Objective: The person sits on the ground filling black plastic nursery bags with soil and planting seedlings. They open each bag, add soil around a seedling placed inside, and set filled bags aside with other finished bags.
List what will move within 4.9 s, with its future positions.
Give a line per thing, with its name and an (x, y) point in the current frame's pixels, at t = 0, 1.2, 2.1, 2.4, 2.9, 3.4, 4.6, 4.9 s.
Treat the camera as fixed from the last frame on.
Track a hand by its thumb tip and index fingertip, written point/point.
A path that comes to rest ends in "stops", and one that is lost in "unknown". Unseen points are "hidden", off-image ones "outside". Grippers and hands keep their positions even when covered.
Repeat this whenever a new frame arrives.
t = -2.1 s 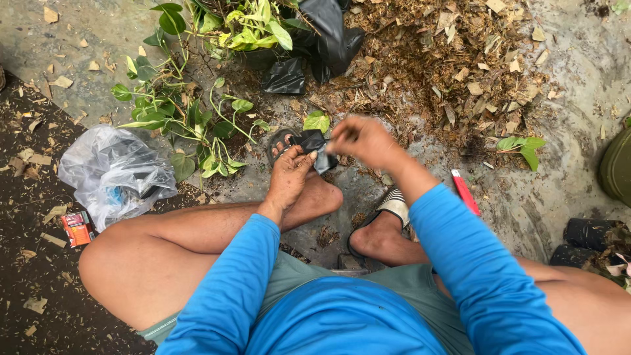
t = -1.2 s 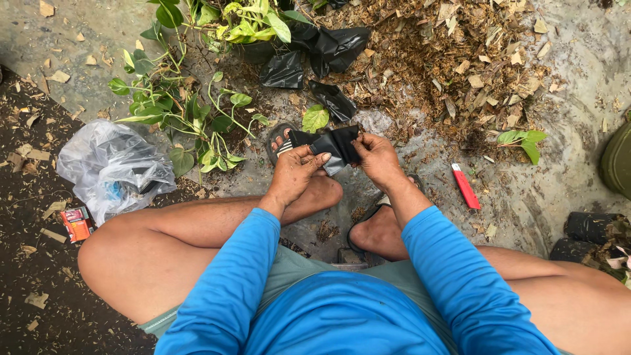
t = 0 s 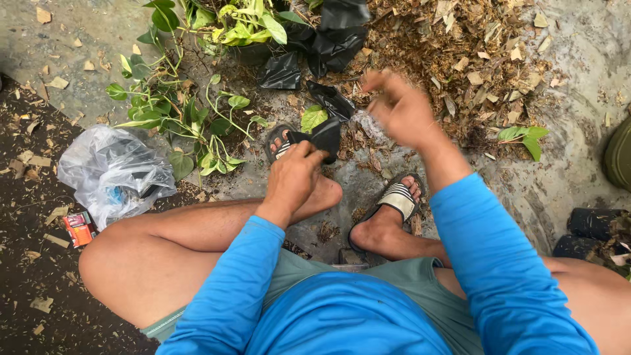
stack of flat black plastic bags: (319, 140) (312, 147) (312, 150) (310, 149) (306, 145) (307, 145) (313, 150) (311, 150)
black plastic nursery bag: hidden hidden (337, 152) (349, 141) (391, 122) hidden hidden hidden
left hand: (314, 167)/(323, 157) (318, 157)/(311, 150) (315, 150)/(320, 151) (308, 151)/(308, 154) (286, 140)/(287, 146) (310, 148)/(315, 151) (319, 152)/(321, 149) (314, 149)/(317, 144)
right hand: (374, 107)/(367, 79) (330, 163)/(329, 165) (344, 147)/(342, 152) (370, 136)/(369, 132) (423, 119)/(422, 117) (317, 161)/(326, 150) (335, 152)/(343, 157) (343, 148)/(344, 150)

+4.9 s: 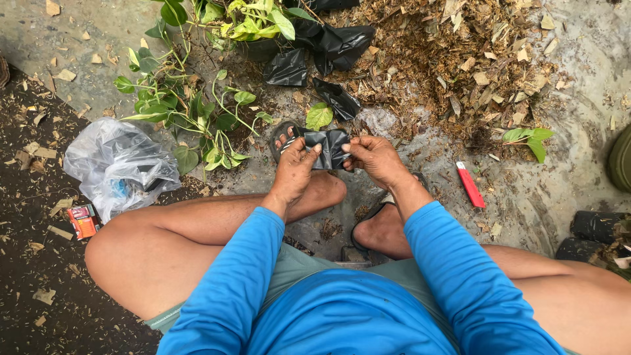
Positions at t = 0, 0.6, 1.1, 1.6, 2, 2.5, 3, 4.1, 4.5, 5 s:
black plastic nursery bag: (335, 148) (334, 150) (336, 145) (350, 144) (403, 55) hidden hidden hidden hidden hidden
black plastic nursery bag: hidden hidden hidden hidden hidden hidden (334, 143) (341, 142) (402, 118) (366, 7)
left hand: (319, 147)/(322, 143) (322, 148)/(326, 144) (320, 147)/(322, 152) (301, 141)/(306, 141) (295, 134)/(303, 131) (320, 144)/(325, 145) (324, 149)/(327, 145) (319, 151)/(321, 158) (288, 139)/(293, 147) (310, 142)/(319, 144)
right hand: (348, 146)/(349, 149) (347, 146)/(344, 143) (347, 142)/(346, 139) (385, 145)/(387, 141) (431, 78)/(435, 75) (333, 146)/(336, 146) (347, 139)/(342, 142) (358, 138)/(353, 134) (410, 131)/(415, 131) (336, 129)/(343, 119)

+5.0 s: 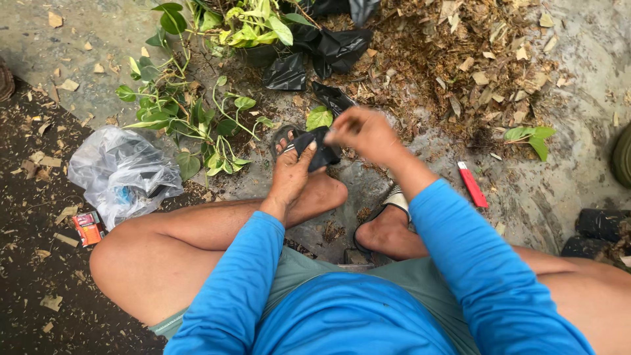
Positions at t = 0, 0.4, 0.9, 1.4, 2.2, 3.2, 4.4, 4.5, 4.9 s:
stack of flat black plastic bags: (315, 149) (317, 149) (310, 144) (311, 146) (315, 149) (319, 147) (314, 141) (308, 135) (308, 135)
black plastic nursery bag: hidden hidden (333, 145) (333, 149) (348, 144) (327, 34) stops
left hand: (310, 145)/(320, 146) (318, 151)/(325, 150) (319, 150)/(319, 149) (322, 153)/(322, 153) (313, 147)/(313, 146) (312, 143)/(311, 143) (319, 163)/(318, 147) (312, 161)/(315, 147) (314, 160)/(316, 146)
right hand: (336, 131)/(342, 121) (338, 150)/(342, 155) (349, 139)/(344, 135) (344, 148)/(339, 145) (375, 128)/(370, 124) (343, 115)/(342, 112) (345, 158)/(353, 149) (352, 152)/(358, 143) (355, 158)/(357, 147)

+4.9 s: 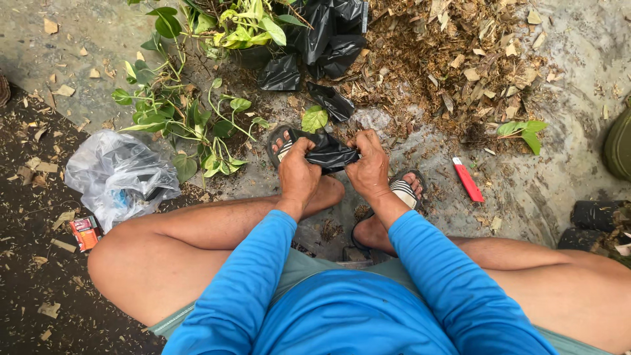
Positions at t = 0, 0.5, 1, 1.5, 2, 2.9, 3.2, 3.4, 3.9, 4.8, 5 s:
black plastic nursery bag: (331, 155) (334, 148) (334, 150) (320, 139) (299, 120) (370, 130) (367, 134) (359, 139) (353, 139) (368, 141) (377, 142)
left hand: (310, 160)/(312, 145) (313, 159)/(307, 145) (319, 160)/(310, 142) (303, 133)/(300, 129) (284, 123)/(273, 115) (358, 134)/(364, 119) (355, 137)/(358, 121) (347, 142)/(352, 127) (339, 145)/(344, 128) (355, 155)/(359, 130) (359, 164)/(373, 136)
right hand: (351, 156)/(352, 146) (354, 155)/(356, 138) (340, 163)/(352, 140) (348, 147)/(351, 131) (306, 162)/(308, 158) (400, 101)/(434, 90) (410, 119)/(424, 99) (387, 139)/(403, 107) (390, 146)/(420, 116) (408, 151)/(405, 144) (384, 156)/(380, 158)

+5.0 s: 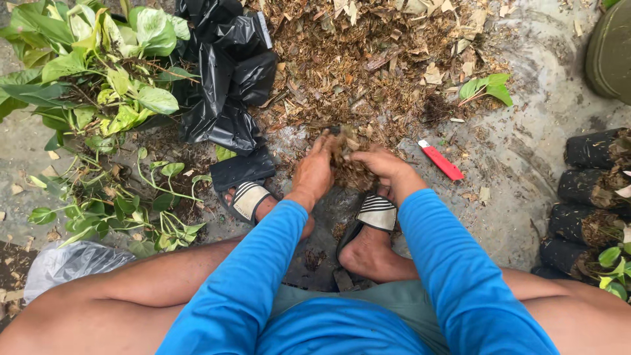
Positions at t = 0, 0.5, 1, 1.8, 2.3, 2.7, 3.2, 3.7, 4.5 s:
black plastic nursery bag: (336, 143) (336, 154) (334, 151) (331, 159) (328, 157) (279, 113) (325, 154) stops
left hand: (326, 173)/(331, 138) (330, 168)/(326, 139) (331, 163)/(327, 134) (333, 187)/(347, 158) (333, 178)/(342, 148) (303, 136)/(292, 93) (320, 159)/(305, 145) (321, 136)/(325, 134) (315, 154)/(328, 133)
right hand: (349, 154)/(348, 154) (344, 152)/(352, 141) (345, 156)/(342, 144) (363, 205)/(349, 184) (345, 174)/(338, 156) (336, 194)/(327, 178) (354, 121)/(354, 86) (364, 163)/(347, 133) (336, 180)/(326, 151)

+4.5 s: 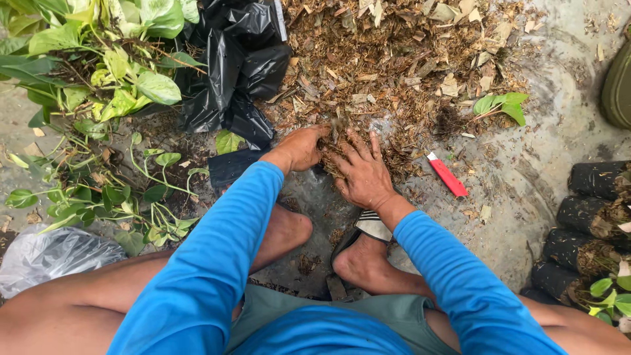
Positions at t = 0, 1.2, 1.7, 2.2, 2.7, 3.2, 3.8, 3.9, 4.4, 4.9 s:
black plastic nursery bag: (327, 154) (325, 145) (323, 147) (330, 145) stops
left hand: (318, 152)/(333, 132) (334, 168)/(342, 146) (327, 170)/(341, 148) (323, 157)/(323, 123) (320, 157)/(322, 140) (318, 156)/(327, 145) (314, 149)/(315, 146) (313, 144)/(310, 143) (318, 146)/(321, 136) (326, 171)/(336, 159)
right hand: (337, 182)/(330, 151) (343, 197)/(339, 173) (340, 176)/(343, 164) (349, 164)/(337, 136) (340, 157)/(337, 142) (348, 147)/(349, 135) (346, 134)/(357, 122) (338, 140)/(352, 126) (327, 176)/(324, 153) (341, 186)/(334, 172)

